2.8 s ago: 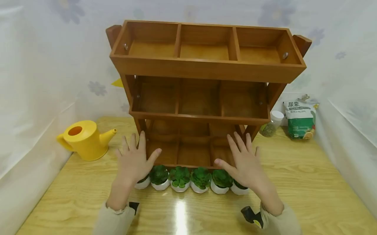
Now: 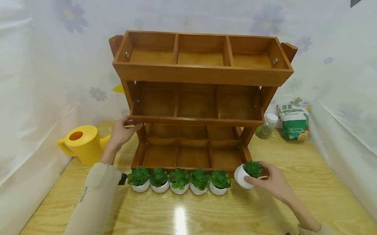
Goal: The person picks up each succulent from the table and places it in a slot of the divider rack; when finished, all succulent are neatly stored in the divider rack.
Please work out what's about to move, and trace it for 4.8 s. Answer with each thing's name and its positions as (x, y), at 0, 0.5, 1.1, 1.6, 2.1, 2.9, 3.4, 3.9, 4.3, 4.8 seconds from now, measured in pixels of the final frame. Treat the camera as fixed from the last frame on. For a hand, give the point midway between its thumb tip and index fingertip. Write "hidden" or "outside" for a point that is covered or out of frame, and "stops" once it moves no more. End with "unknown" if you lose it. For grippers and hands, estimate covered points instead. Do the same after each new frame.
small dark green succulent in white pot: (247, 174) (236, 152) (224, 145) (222, 151) (223, 155) (224, 159) stops
right hand: (249, 171) (239, 148) (226, 139) (223, 146) (224, 154) (232, 151) (234, 166) (232, 182) (226, 184) (222, 185)

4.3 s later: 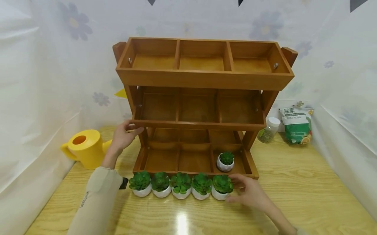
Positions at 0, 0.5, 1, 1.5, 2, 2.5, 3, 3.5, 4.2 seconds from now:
green rosette succulent in white pot: (222, 187) (222, 187) (224, 190) (225, 192) (228, 183) (219, 162) (204, 149) (194, 150) (188, 153)
right hand: (228, 188) (224, 189) (224, 191) (225, 192) (229, 181) (221, 161) (207, 146) (196, 145) (190, 150)

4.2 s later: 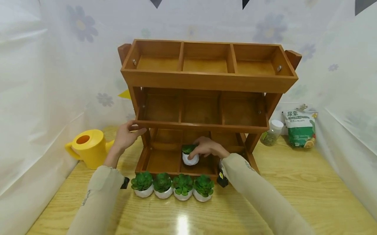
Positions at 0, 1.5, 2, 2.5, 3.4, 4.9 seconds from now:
right hand: (192, 151) (198, 151) (201, 165) (215, 176) (208, 191) (205, 189)

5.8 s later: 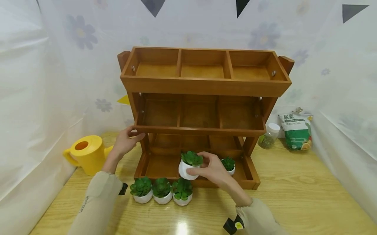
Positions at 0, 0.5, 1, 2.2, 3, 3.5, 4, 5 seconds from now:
leafy green succulent in white pot: (190, 165) (178, 153) (168, 154) (159, 164) (162, 165) stops
right hand: (192, 164) (180, 151) (169, 150) (160, 162) (155, 157) (174, 171) (193, 188) (184, 194)

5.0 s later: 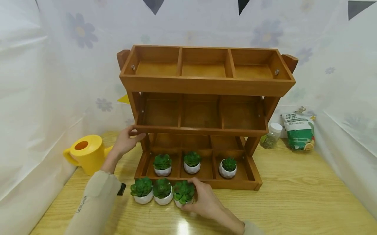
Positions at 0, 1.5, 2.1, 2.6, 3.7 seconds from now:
round-leaved succulent in white pot: (184, 194) (188, 178) (201, 134) (227, 112) (233, 107)
right hand: (185, 195) (192, 176) (205, 135) (231, 111) (237, 101)

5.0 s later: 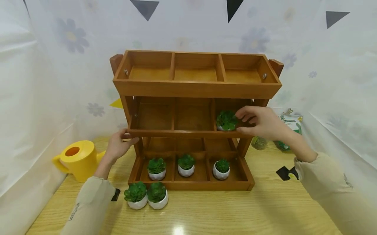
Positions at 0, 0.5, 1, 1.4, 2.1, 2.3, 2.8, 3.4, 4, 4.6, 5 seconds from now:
dark green succulent in white pot: (157, 195) (157, 195) (157, 195) (157, 195) (158, 197) (158, 200) (160, 203) (166, 183) (179, 144) (184, 118) (185, 111)
right hand: (238, 124) (198, 169) (169, 195) (161, 198) (158, 198) (158, 201) (161, 203) (168, 182) (182, 142) (187, 114) (187, 102)

